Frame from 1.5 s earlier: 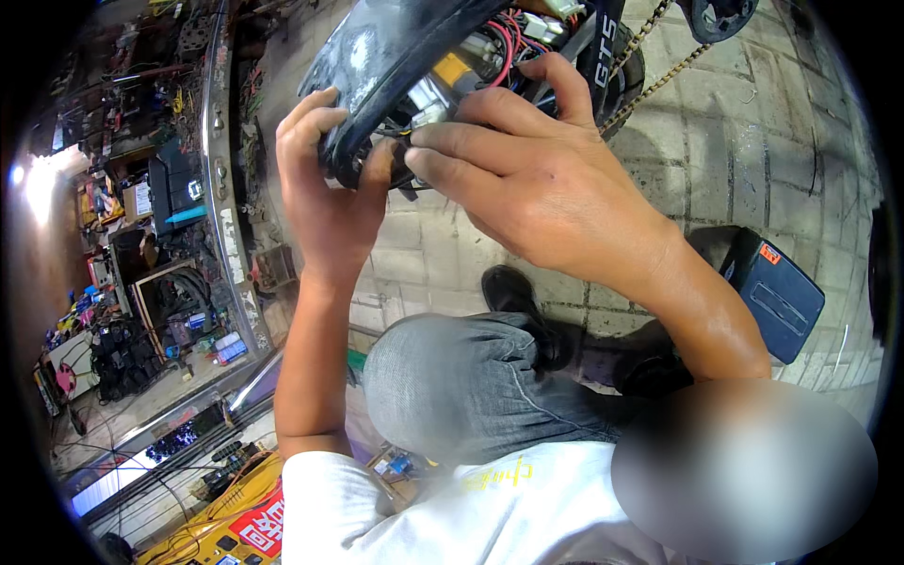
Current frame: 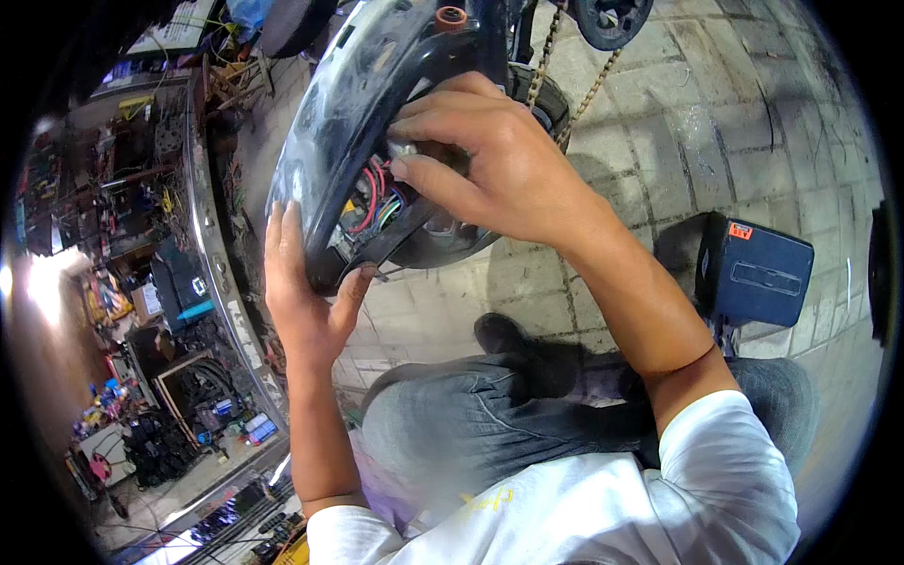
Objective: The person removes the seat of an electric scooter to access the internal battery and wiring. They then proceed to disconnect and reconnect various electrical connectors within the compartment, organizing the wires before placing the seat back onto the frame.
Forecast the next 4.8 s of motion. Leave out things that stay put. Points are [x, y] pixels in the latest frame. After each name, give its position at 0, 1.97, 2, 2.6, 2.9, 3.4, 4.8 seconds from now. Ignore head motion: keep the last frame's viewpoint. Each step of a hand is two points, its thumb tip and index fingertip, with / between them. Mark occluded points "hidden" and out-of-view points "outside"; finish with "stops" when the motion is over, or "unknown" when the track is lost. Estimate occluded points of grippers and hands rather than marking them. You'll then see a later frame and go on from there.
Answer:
bundle of red and black wires with connectors: [371, 198] [345, 182] [344, 183] [353, 178] [358, 175] [366, 171] hidden
dark grey wiring cover flap: [400, 230] [381, 187] [381, 188] [409, 147] [417, 151] [400, 138] [395, 189]
left hand: [368, 266]/[291, 207] [369, 202]/[278, 122] [367, 203]/[277, 122] [380, 200]/[332, 112] [377, 206]/[355, 151] [378, 193]/[308, 104] [347, 242]/[286, 211]
right hand: [408, 173]/[406, 139] [399, 135]/[388, 128] [398, 133]/[386, 126] [432, 114]/[418, 99] [432, 110]/[432, 104] [405, 157]/[403, 138] [392, 138]/[404, 125]

